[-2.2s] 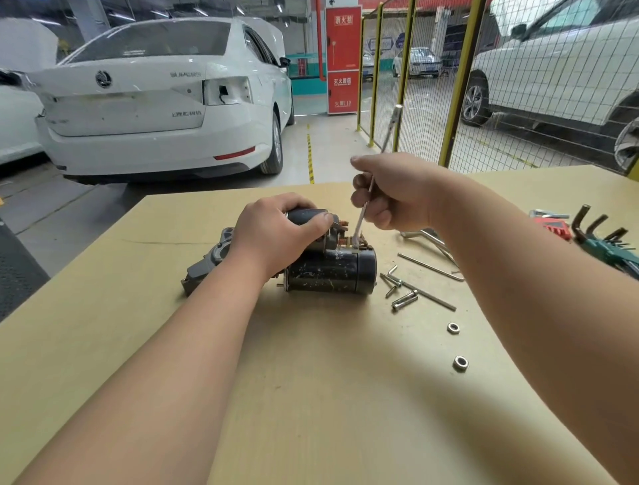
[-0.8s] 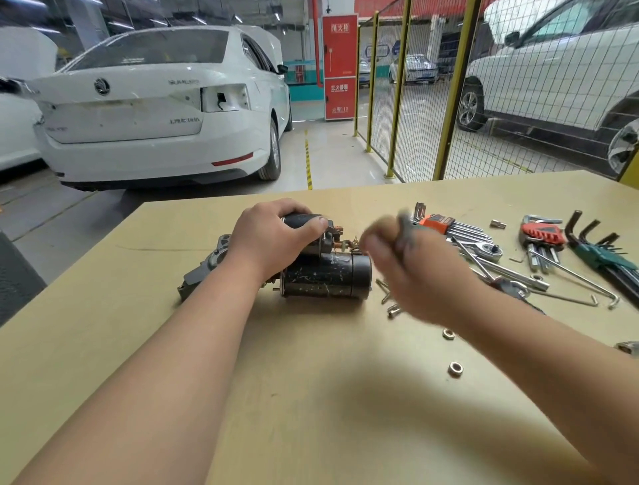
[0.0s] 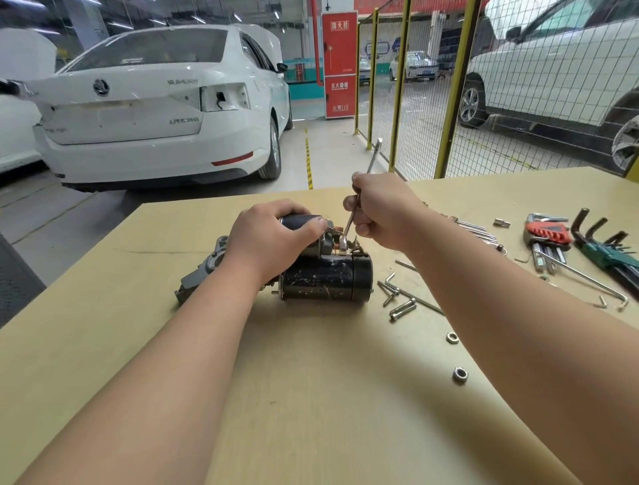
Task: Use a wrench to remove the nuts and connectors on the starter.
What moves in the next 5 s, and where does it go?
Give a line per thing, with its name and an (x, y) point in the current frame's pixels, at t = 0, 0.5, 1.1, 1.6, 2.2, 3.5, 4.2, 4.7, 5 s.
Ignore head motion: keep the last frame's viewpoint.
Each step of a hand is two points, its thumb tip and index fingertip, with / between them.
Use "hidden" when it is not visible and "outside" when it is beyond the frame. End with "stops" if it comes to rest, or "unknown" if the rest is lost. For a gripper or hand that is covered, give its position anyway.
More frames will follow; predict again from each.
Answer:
silver combination wrench: (360, 194) (388, 314) (364, 188) (372, 298) (400, 224) (358, 197) (411, 277) (374, 188) (370, 182)
right hand: (357, 184)/(353, 190) (354, 326)/(377, 325) (355, 165)/(354, 186) (343, 303)/(366, 307) (370, 196)/(382, 248) (352, 183)/(352, 191) (385, 266)/(386, 278) (368, 161)/(364, 184) (362, 153)/(358, 182)

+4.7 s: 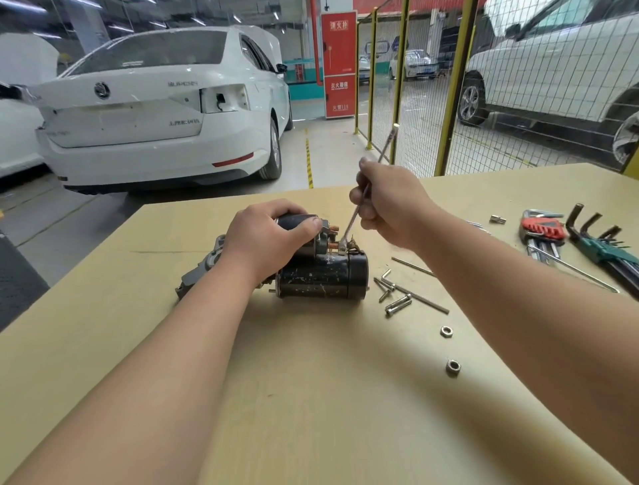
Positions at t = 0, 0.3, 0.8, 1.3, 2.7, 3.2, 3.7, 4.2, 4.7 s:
silver combination wrench: (368, 186) (364, 180) (385, 293) (399, 201) (377, 185) (400, 261) (405, 222) (366, 194) (353, 189)
right hand: (362, 160)/(359, 182) (355, 151)/(352, 180) (371, 295)/(369, 296) (393, 173)/(382, 205) (367, 159)/(362, 182) (379, 258)/(368, 262) (352, 225)/(343, 236) (351, 223)/(352, 221) (334, 205)/(331, 220)

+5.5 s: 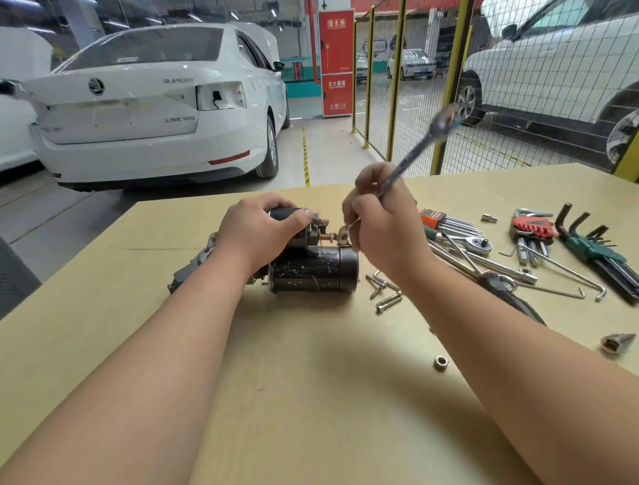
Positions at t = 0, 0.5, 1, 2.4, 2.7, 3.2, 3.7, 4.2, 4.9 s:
silver combination wrench: (391, 180) (351, 192) (344, 184) (382, 182) (378, 173) (379, 181) (387, 179) (388, 181) (398, 178)
right hand: (360, 202)/(358, 186) (344, 205)/(332, 200) (335, 201)/(324, 186) (359, 200)/(354, 194) (348, 190)/(344, 185) (354, 199)/(346, 197) (360, 192)/(355, 188) (359, 195)/(355, 191) (367, 189)/(363, 183)

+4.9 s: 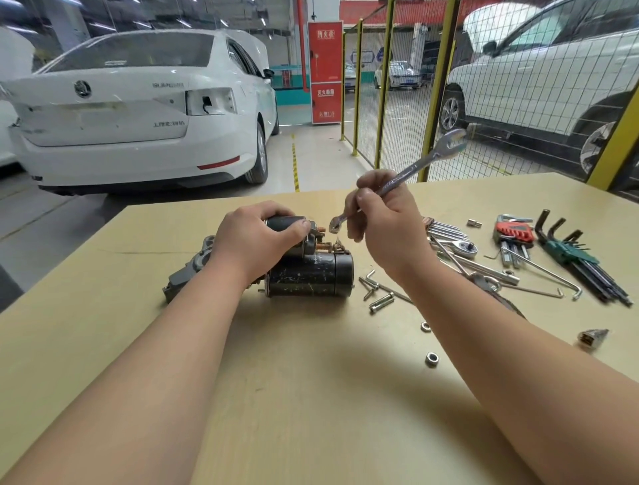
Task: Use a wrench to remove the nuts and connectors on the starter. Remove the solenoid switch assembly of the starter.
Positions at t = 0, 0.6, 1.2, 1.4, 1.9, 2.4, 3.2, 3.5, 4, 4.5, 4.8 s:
silver combination wrench: (391, 184) (382, 282) (409, 331) stops
black starter motor with solenoid: (301, 263) (301, 263) (301, 263) (301, 263) (301, 263) (284, 271) (325, 271) stops
small terminal nut: (337, 246) (274, 371) hidden hidden hidden hidden hidden hidden hidden hidden (380, 311)
left hand: (305, 218)/(300, 220) (306, 222)/(300, 223) (303, 229)/(296, 227) (304, 228)/(297, 226) (249, 199)/(278, 209) (208, 216)/(248, 225) (306, 261)/(287, 247) (303, 266)/(284, 253) (302, 267)/(276, 257) (306, 270)/(284, 256) (293, 277)/(293, 262)
right hand: (361, 194)/(358, 189) (385, 283)/(389, 287) (205, 444)/(198, 419) (252, 390)/(239, 384) (292, 269)/(306, 214) (267, 292)/(273, 237) (306, 242)/(309, 230) (306, 247)/(308, 229) (304, 259)/(304, 228) (306, 267)/(308, 232) (325, 274)/(306, 231)

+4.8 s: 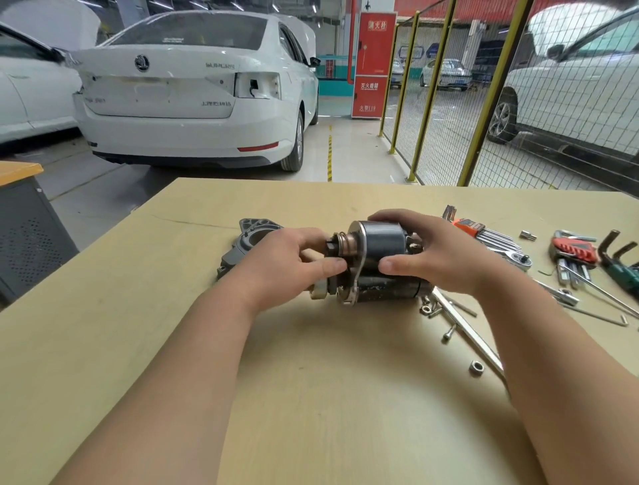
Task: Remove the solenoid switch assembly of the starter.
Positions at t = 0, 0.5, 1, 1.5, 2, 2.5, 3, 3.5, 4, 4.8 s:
black starter motor with solenoid: (371, 267) (378, 265) (378, 277) (380, 261) (371, 253) (350, 261) (343, 254) (329, 273) (341, 275) (340, 276)
long silver hex key: (462, 278) (462, 278) (462, 278) (462, 278) (462, 278) (462, 278) (462, 278) (462, 278) (454, 274) (445, 254)
left hand: (346, 263)/(347, 249) (374, 276)/(363, 250) (376, 284)/(353, 262) (367, 254)/(351, 213) (390, 284)/(384, 244) (377, 277)/(320, 201) (362, 253)/(349, 232) (369, 261)/(341, 249) (393, 263)/(350, 249) (384, 256)/(342, 252)
right hand: (381, 265)/(364, 219) (369, 285)/(366, 231) (370, 294)/(370, 246) (370, 267)/(379, 214) (396, 244)/(408, 196) (391, 251)/(390, 221) (401, 254)/(393, 210) (474, 270)/(470, 281) (473, 274)/(467, 275) (432, 246)/(412, 249)

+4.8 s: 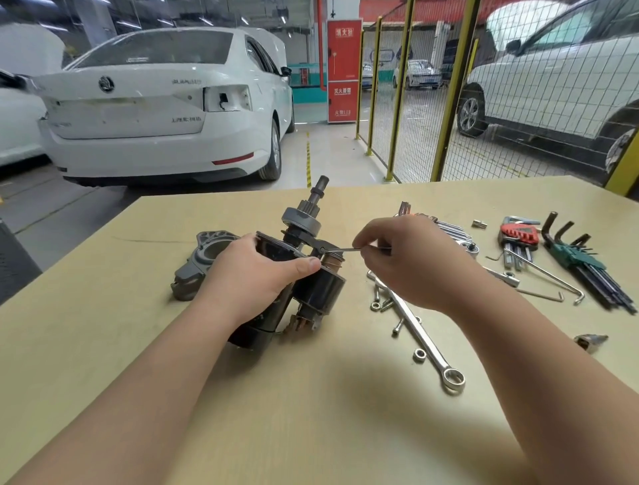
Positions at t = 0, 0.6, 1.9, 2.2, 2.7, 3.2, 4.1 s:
black starter motor with solenoid: (284, 280) (283, 280) (299, 298) (300, 299) (298, 301) (299, 301) (302, 304)
long silver hex key: (364, 249) (349, 262) (419, 273) (422, 289) (417, 294) (415, 295) (400, 289)
left hand: (319, 256)/(285, 256) (325, 262)/(280, 253) (339, 280)/(341, 260) (343, 284)/(344, 260) (344, 282)/(342, 261) (342, 281)/(342, 261) (354, 267)/(341, 263)
right hand: (365, 242)/(349, 248) (350, 260)/(342, 260) (395, 277)/(378, 279) (393, 287)/(374, 288) (390, 289)/(372, 288) (382, 286)/(367, 285) (376, 283)/(356, 285)

